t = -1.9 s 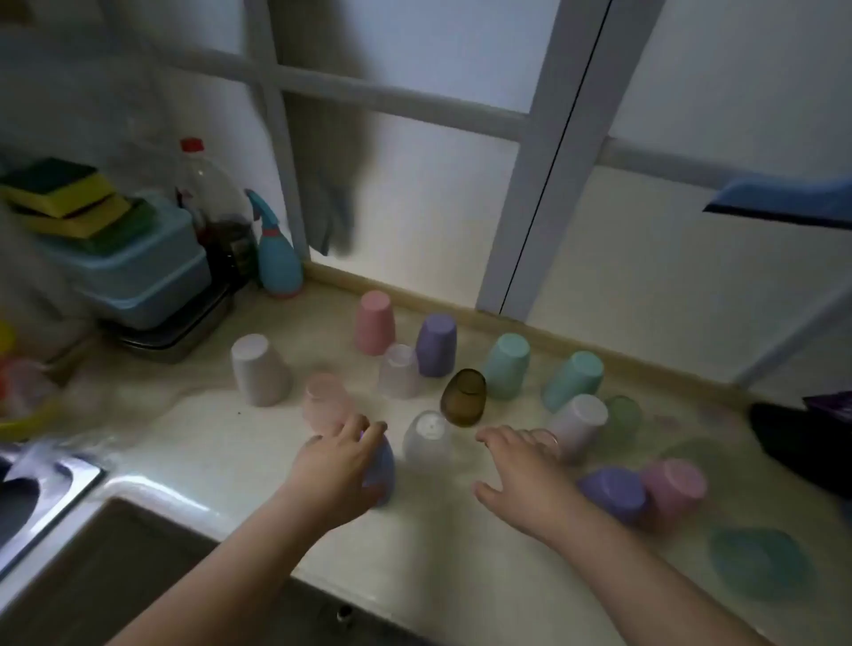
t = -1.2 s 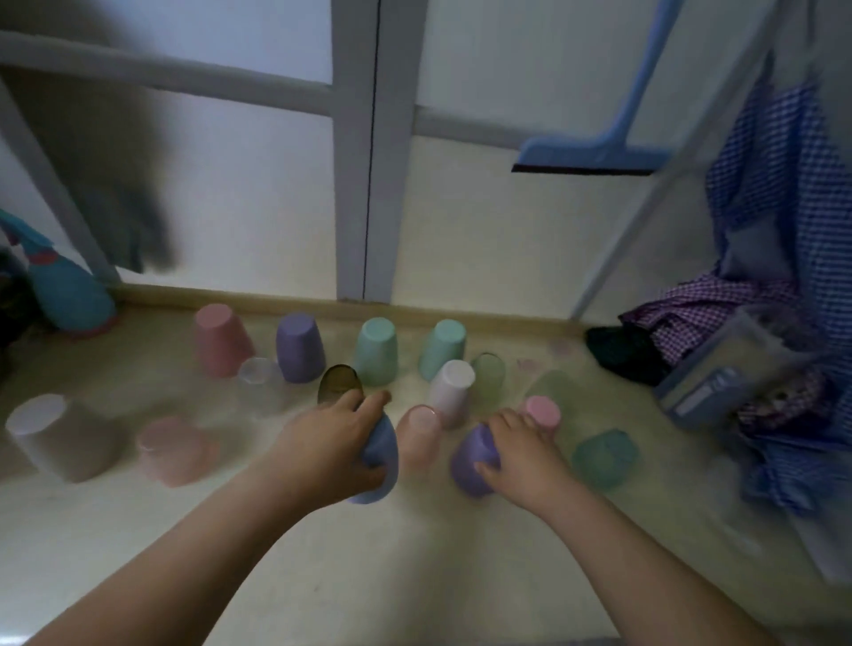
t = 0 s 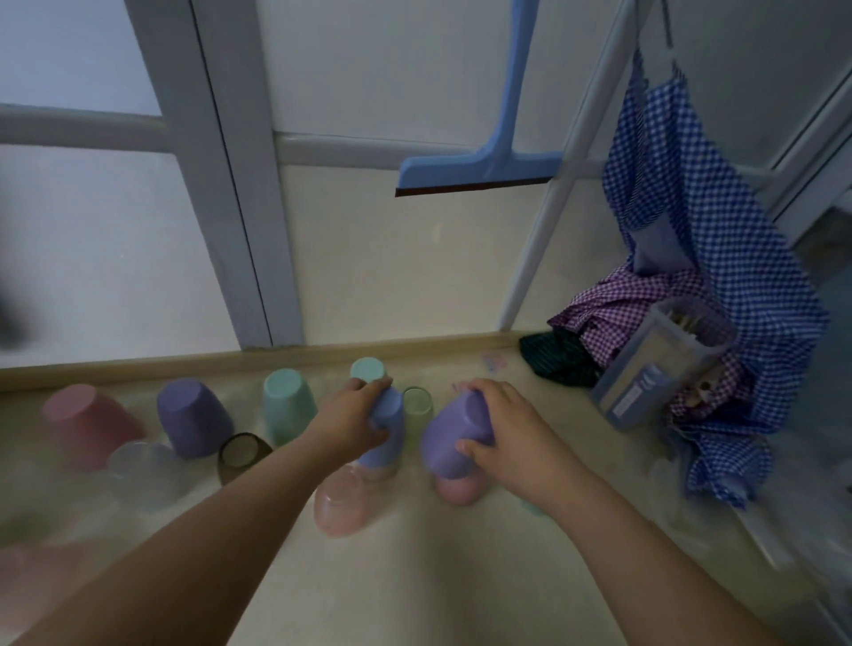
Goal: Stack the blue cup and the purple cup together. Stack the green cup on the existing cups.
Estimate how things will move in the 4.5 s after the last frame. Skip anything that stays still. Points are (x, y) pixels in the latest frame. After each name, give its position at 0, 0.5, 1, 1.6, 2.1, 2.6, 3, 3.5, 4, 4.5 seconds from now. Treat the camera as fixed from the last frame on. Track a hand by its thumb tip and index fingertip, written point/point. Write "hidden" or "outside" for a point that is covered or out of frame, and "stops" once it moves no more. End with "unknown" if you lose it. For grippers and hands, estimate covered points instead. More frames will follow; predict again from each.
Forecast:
blue cup: (383, 429) (377, 452) stops
purple cup: (455, 434) (393, 384) (374, 408) (376, 426) stops
mint green cup: (288, 404) (288, 404) (288, 404) (288, 404) (301, 391) (283, 365) (283, 384) (299, 317) (383, 369) (380, 411)
mint green cup: (367, 373) (367, 373) (367, 373) (367, 373) (367, 373) (362, 379) (360, 384) (392, 313) (460, 325) (444, 301)
left hand: (386, 431)/(388, 375) (334, 404)/(327, 369) (301, 437)/(294, 405) (295, 388)/(288, 349) (304, 384)/(299, 345) (297, 356)/(283, 315) (304, 376)/(277, 329) (327, 306)/(300, 250) (408, 357)/(397, 301) (364, 365)/(344, 295)
right hand: (458, 443)/(466, 382) (396, 388)/(399, 321) (367, 415)/(367, 354) (379, 361)/(387, 309) (398, 337)/(405, 305) (367, 364)/(359, 340) (380, 389)/(342, 361) (410, 309)/(385, 266) (471, 322)/(452, 270) (446, 292)/(435, 230)

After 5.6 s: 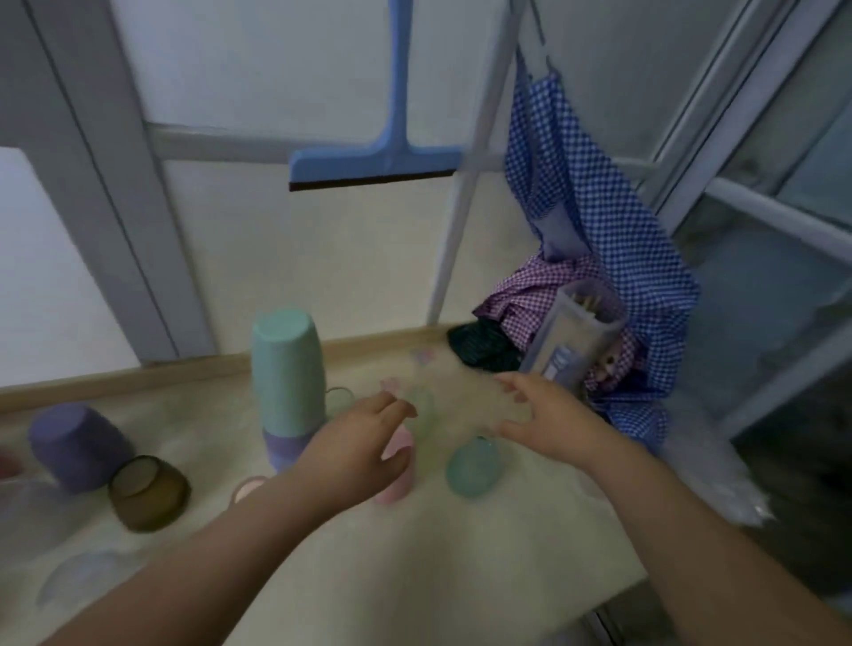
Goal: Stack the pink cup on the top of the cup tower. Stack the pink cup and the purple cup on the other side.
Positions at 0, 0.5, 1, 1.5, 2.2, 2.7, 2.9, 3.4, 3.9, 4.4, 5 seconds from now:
opaque pink cup: (397, 466) (393, 470) (307, 313) (281, 335) (281, 354) stops
purple cup: (79, 446) (79, 446) (79, 446) (79, 446) (79, 446) (79, 446) (79, 446) (68, 447) (51, 419) (85, 427) (80, 180)
opaque pink cup: (7, 465) (7, 465) (7, 465) (7, 465) (7, 465) (7, 465) (7, 465) (7, 465) (7, 465) outside outside
left hand: (410, 448)/(414, 410) (409, 465)/(396, 417) (347, 305)/(321, 205) (307, 315)/(289, 246) outside outside outside outside outside outside outside
right hand: (487, 422)/(491, 371) (511, 429)/(504, 393) (363, 377)/(346, 342) (384, 367)/(365, 327) (174, 537)/(149, 490) outside outside (21, 446)/(25, 391) outside/(1, 373) (26, 444)/(27, 373) outside

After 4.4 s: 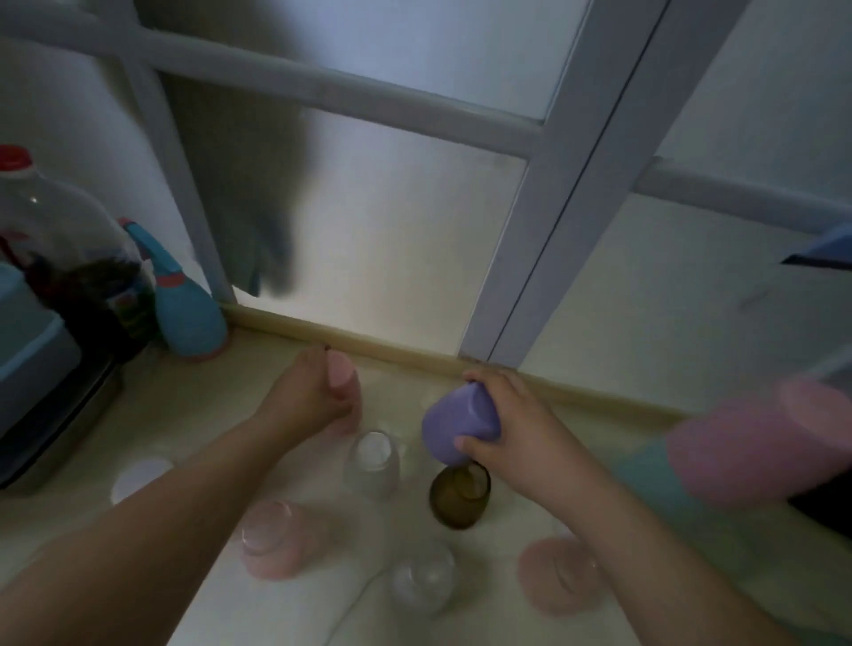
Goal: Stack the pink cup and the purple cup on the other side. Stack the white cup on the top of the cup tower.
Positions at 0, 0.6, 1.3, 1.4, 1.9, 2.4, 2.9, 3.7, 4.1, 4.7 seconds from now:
purple cup: (459, 424) outside (784, 411) (781, 410) (768, 450) stops
opaque pink cup: (341, 390) (605, 274) (778, 365) (816, 344) outside (838, 401) stops
white cup: (142, 485) (142, 485) (142, 485) (142, 485) (142, 485) (142, 485) (142, 485) (224, 390) outside outside
left hand: (352, 405)/(336, 374) (662, 284)/(670, 123) outside outside outside (842, 391)/(791, 321) (190, 485)/(177, 426) (238, 405)/(215, 322) outside outside
right hand: (453, 439)/(460, 369) outside outside/(851, 332) outside outside outside (361, 481)/(358, 407) (395, 472)/(387, 401) outside outside

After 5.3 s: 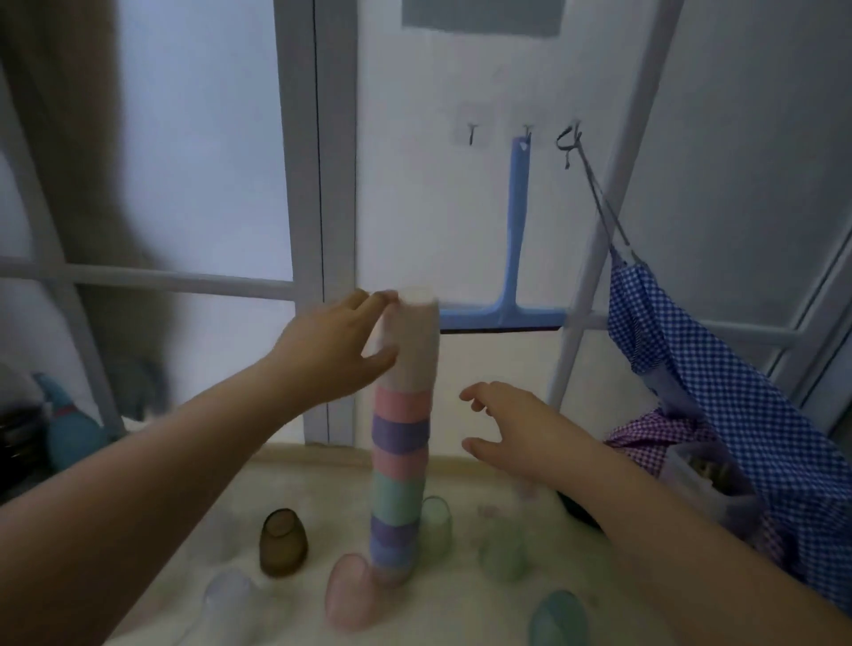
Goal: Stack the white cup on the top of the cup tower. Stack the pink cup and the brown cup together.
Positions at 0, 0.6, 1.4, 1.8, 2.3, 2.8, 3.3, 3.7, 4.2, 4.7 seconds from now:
translucent pink cup: (351, 591) (345, 595) (225, 588) (232, 602) (233, 620) stops
translucent pink cup: (99, 593) (99, 593) (103, 596) (105, 597) (154, 541) (243, 574) (233, 598) stops
translucent brown cup: (282, 542) (282, 542) (282, 542) (282, 542) (282, 542) (282, 542) (278, 540) (290, 510) (260, 512) (219, 545)
clear cup: (213, 535) (213, 535) (213, 535) (213, 535) (213, 535) (213, 535) (213, 535) (214, 529) (211, 527) (143, 506)
left hand: (405, 342)/(399, 284) (235, 572)/(233, 524) (113, 571)/(124, 522) (84, 604)/(92, 546) (145, 539)/(153, 488) (232, 572)/(248, 514) (187, 508)/(192, 470) (198, 522)/(208, 476) (191, 531)/(198, 489) (136, 512)/(144, 454)
right hand: (456, 437)/(454, 388) (335, 599)/(333, 549) (197, 584)/(208, 536) (199, 605)/(209, 546) (262, 570)/(275, 513) (279, 559)/(291, 513) (261, 544)/(270, 499) (263, 513)/(273, 469) (219, 515)/(228, 456) (183, 554)/(185, 497)

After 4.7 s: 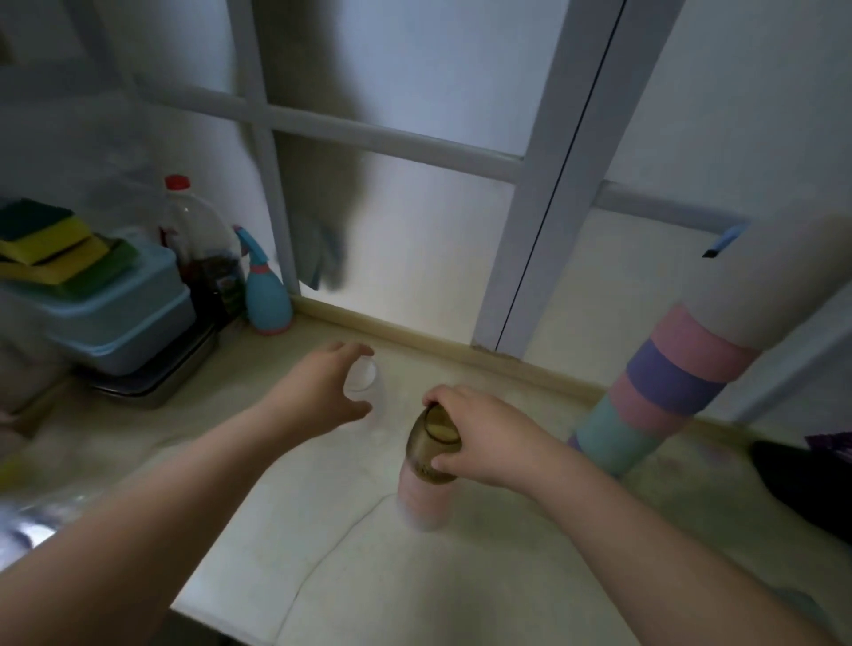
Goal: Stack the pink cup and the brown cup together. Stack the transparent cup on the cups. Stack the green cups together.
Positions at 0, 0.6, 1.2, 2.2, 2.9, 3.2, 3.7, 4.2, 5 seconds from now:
translucent brown cup: (433, 444) (431, 471) stops
clear cup: (361, 388) (425, 385) (451, 441) hidden hidden hidden (439, 449) stops
translucent teal cup: (783, 618) (783, 618) (783, 618) (760, 622) (824, 645) (809, 632) (578, 518) (496, 364) (440, 403)
translucent light green cup: (700, 516) (700, 516) (700, 516) (700, 516) (709, 515) (715, 564) (551, 500) (442, 334) (377, 331)
left hand: (376, 402)/(376, 342) (447, 395)/(440, 327) (513, 423)/(515, 368) (716, 575)/(703, 531) (727, 543)/(719, 482) (745, 600)/(740, 526) (581, 534)/(583, 448) (470, 359)/(468, 262) (401, 348)/(385, 268)
right hand: (430, 459)/(421, 398) (458, 470)/(464, 386) (526, 492)/(526, 426) outside/(774, 578) outside/(843, 595) outside/(826, 584) (597, 543)/(581, 469) (504, 396)/(506, 315) (439, 433)/(437, 343)

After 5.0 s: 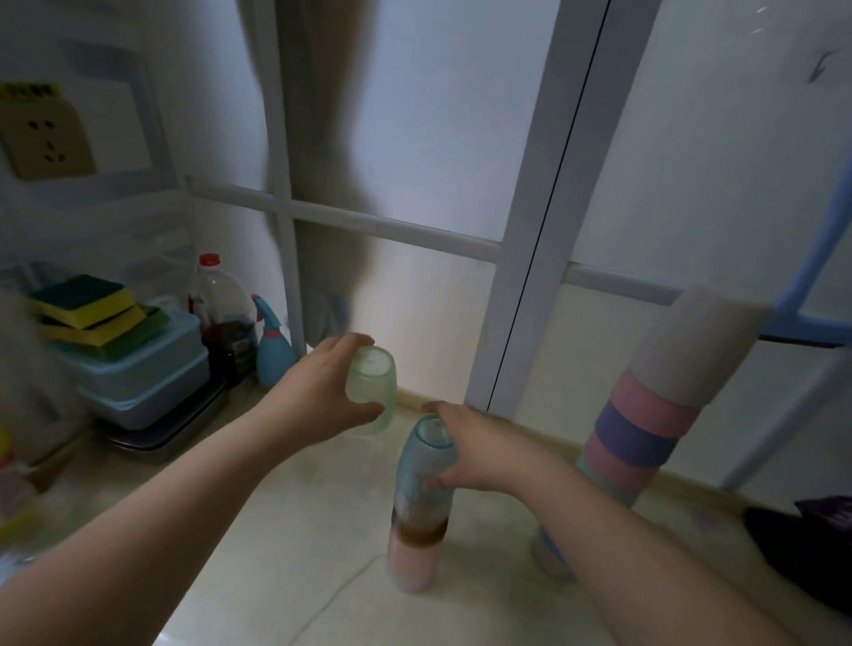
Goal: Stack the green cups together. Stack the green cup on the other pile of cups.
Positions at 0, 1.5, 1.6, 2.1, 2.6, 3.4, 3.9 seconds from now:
translucent teal cup: (426, 457) (423, 490) stops
translucent light green cup: (370, 389) (431, 447) stops
translucent light green cup: (619, 534) (619, 534) (619, 534) (619, 530) (611, 579) (433, 409) (436, 415)
left hand: (388, 404)/(377, 335) (563, 549)/(557, 510) (564, 542)/(557, 499) (560, 526)/(549, 488) (562, 500)/(553, 464) (364, 413)/(366, 385) (385, 410)/(385, 380)
right hand: (421, 482)/(423, 400) (656, 591)/(664, 529) (642, 568)/(649, 502) (614, 544)/(609, 503) (596, 578)/(591, 522) (417, 414)/(432, 354) (424, 426)/(441, 349)

